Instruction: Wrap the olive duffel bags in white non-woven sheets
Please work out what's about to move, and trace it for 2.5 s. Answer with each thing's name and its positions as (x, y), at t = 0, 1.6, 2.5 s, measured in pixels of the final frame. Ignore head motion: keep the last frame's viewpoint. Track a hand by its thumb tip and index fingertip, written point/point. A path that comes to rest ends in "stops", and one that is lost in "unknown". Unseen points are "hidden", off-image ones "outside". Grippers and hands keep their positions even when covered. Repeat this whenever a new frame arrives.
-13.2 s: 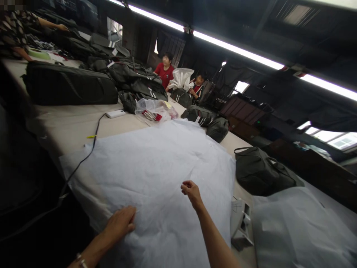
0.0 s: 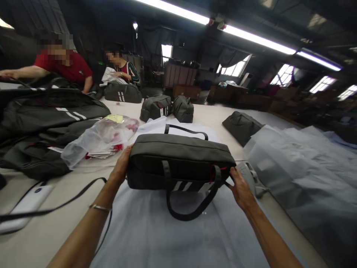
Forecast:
olive duffel bag with white stripes: (180, 162) (173, 175) (177, 176)
left hand: (130, 146)/(136, 145) (127, 186)/(132, 178) (127, 185)/(132, 179)
right hand: (231, 168)/(227, 164) (234, 209)/(242, 199) (219, 204)/(219, 193)

